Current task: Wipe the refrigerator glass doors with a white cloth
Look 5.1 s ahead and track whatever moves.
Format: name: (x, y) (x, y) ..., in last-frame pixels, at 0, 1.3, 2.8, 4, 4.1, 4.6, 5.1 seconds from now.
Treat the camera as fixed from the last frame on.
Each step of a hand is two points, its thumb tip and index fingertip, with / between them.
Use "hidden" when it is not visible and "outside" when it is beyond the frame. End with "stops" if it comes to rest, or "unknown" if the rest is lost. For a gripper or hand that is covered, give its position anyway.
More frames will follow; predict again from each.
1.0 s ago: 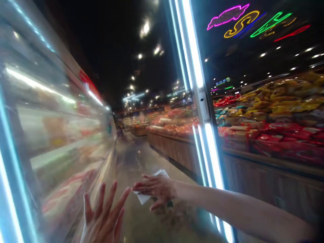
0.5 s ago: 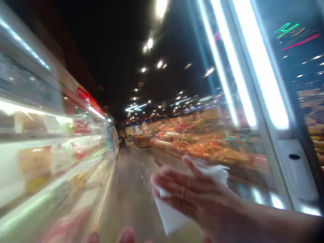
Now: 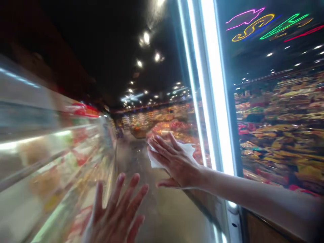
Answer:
white cloth: (171, 153) (58, 177) (180, 145) (190, 177) (182, 153) (85, 205) outside
right hand: (157, 199)/(146, 163) (33, 217)/(17, 164) (154, 163)/(167, 131) (168, 194)/(178, 160) (158, 176)/(170, 144) (54, 240)/(64, 200) outside

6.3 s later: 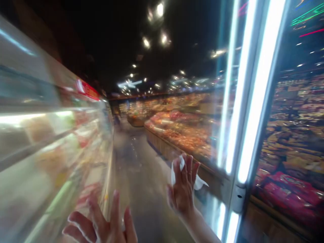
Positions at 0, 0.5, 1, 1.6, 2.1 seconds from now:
white cloth: (186, 175) (216, 168) (226, 161) (177, 181) (88, 231)
right hand: (160, 190)/(168, 169) (194, 180)/(202, 154) (198, 171)/(206, 147) (154, 196)/(165, 160) outside/(81, 200)

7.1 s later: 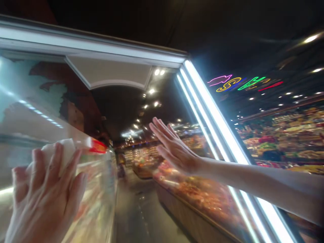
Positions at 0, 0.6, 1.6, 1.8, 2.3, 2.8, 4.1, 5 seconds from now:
white cloth: hidden hidden (173, 117) (153, 151) (79, 155) outside outside outside
right hand: (154, 149)/(150, 123) (189, 137)/(194, 116) (192, 140)/(195, 118) (183, 138)/(179, 117) (151, 177)/(150, 144) (120, 208)/(126, 165) outside (230, 241)/(231, 210)

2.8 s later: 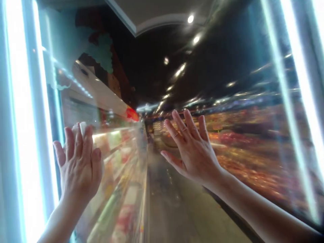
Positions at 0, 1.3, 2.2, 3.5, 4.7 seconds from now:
white cloth: (80, 138) (114, 198) (230, 197) (183, 159) outside
left hand: (101, 160)/(94, 136) (136, 214)/(133, 193) (228, 212)/(255, 197) (195, 189)/(212, 167) outside
right hand: (161, 151)/(167, 119) (172, 215)/(179, 193) (271, 199)/(288, 177) (244, 201)/(242, 181) unknown

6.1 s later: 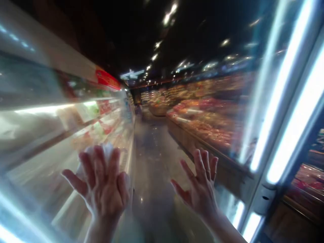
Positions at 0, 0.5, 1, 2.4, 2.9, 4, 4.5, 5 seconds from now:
white cloth: (99, 165) (165, 137) (179, 131) outside (93, 147) (206, 71) (239, 62) (170, 116)
left hand: (122, 177)/(119, 159) (182, 148)/(189, 126) (193, 147)/(208, 122) (36, 137)/(19, 109) (121, 147)/(125, 125) (224, 69)/(249, 28) (196, 113)/(223, 70) (103, 140)/(95, 112)
right hand: (172, 176)/(179, 162) (212, 163)/(229, 145) (210, 168)/(222, 152) (134, 126)/(113, 109) (180, 102)/(176, 67) (240, 78)/(281, 21) (207, 73)/outside (139, 146)/(128, 96)

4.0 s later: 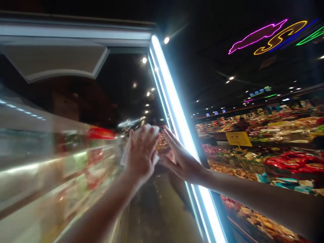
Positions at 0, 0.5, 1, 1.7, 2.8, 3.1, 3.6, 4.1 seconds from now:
white cloth: (140, 147) (142, 151) (107, 186) (54, 225) (126, 229) (157, 198) (177, 187) (123, 198)
left hand: (153, 145)/(157, 127) (135, 181)/(129, 158) (50, 211)/(44, 187) outside outside/(68, 222) (114, 231)/(111, 204) (126, 231)/(124, 204) outside/(58, 233)
right hand: (163, 153)/(164, 128) (129, 155)/(139, 127) (79, 219)/(76, 171) outside/(2, 228) outside/(96, 221) (144, 221)/(140, 181) (161, 211)/(159, 176) (103, 226)/(106, 184)

